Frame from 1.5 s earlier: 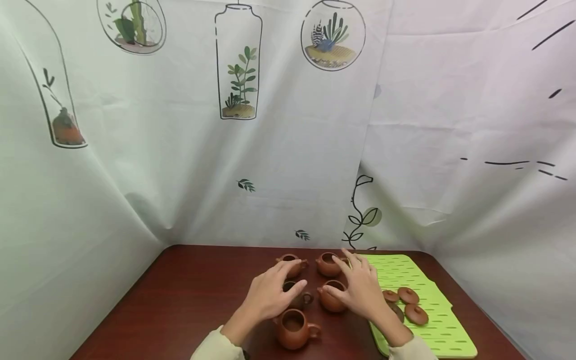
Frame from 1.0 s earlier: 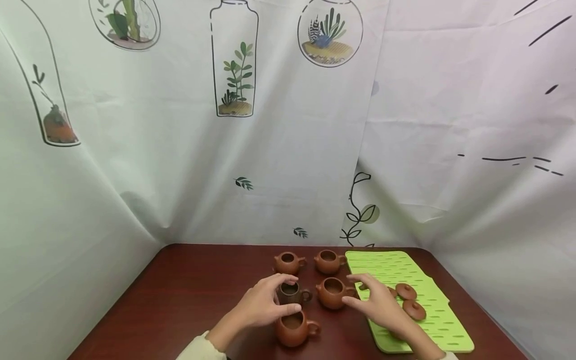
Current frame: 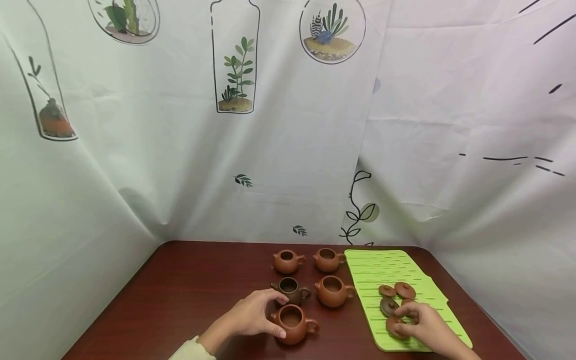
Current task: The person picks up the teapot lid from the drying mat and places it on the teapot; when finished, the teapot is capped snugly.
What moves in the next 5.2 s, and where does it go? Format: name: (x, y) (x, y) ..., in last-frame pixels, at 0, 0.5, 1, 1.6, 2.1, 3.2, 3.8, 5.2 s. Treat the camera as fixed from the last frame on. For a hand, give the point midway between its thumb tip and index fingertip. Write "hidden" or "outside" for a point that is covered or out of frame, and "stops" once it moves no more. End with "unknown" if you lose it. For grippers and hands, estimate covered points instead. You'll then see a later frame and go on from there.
reddish-brown clay teapot lid: (397, 328) (397, 327) (396, 328) (384, 322) (376, 321) (342, 315) (323, 310) (293, 313)
right hand: (393, 326) (397, 330) (397, 331) (384, 325) (376, 323) (341, 316) (322, 311) (289, 314)

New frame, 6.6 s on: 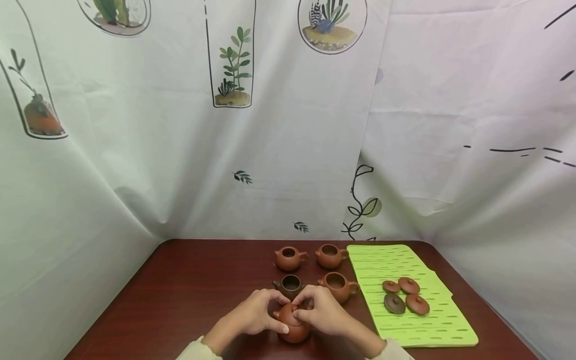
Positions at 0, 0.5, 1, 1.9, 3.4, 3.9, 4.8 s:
left hand: (285, 323) (285, 322) (285, 323) (286, 323) (275, 288) (276, 285) (280, 291)
right hand: (288, 317) (288, 317) (288, 317) (288, 317) (347, 302) (374, 300) (384, 305)

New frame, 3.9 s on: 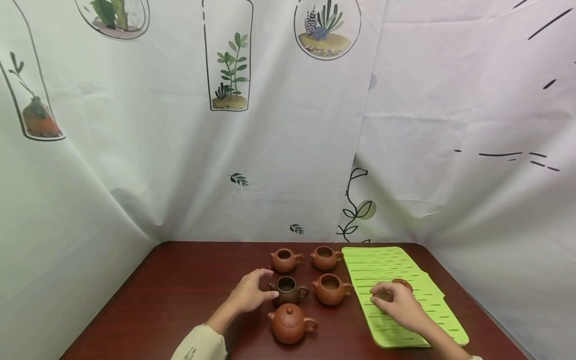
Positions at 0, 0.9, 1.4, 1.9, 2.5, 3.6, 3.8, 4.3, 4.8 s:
dark brown clay teapot lid: (389, 304) (389, 304) (387, 305) (387, 304) (387, 304) (384, 303) (381, 302) (373, 300) (364, 297)
right hand: (368, 301) (378, 305) (380, 306) (384, 307) (385, 308) (382, 305) (381, 304) (372, 303) (363, 299)

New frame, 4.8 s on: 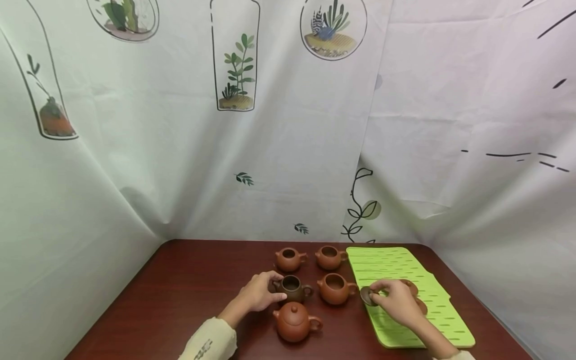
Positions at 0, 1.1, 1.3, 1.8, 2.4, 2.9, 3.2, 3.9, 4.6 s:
dark brown clay teapot lid: (369, 296) (352, 291) (347, 290) (339, 288) (328, 287) (321, 286) (316, 285) (305, 283) (296, 281)
right hand: (367, 298) (351, 291) (346, 291) (338, 288) (327, 287) (320, 285) (316, 285) (305, 282) (295, 281)

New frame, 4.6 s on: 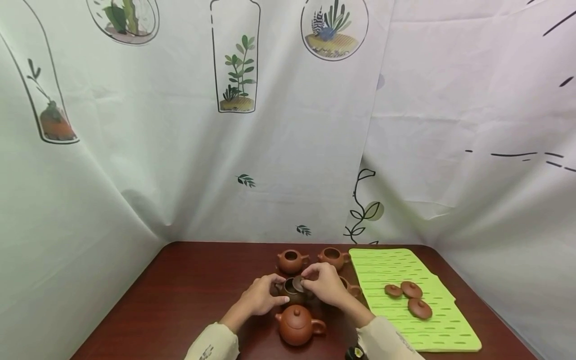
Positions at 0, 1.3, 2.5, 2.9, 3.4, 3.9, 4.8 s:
left hand: (284, 294) (283, 294) (283, 294) (284, 295) (285, 293) (301, 281) (334, 283)
right hand: (298, 283) (288, 284) (290, 286) (302, 284) (325, 285) (347, 286) (387, 291)

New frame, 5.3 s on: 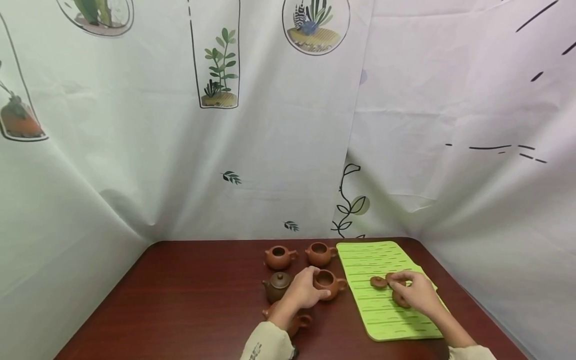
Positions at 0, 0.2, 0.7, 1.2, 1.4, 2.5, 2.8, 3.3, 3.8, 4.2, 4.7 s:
reddish-brown clay teapot lid: (401, 299) (401, 299) (401, 299) (402, 298) (402, 297) (394, 297) (383, 297) (366, 292) (348, 286) (336, 282) (327, 275)
right hand: (387, 284) (391, 286) (395, 292) (399, 296) (400, 297) (393, 298) (382, 298) (366, 293) (349, 286) (337, 281) (328, 276)

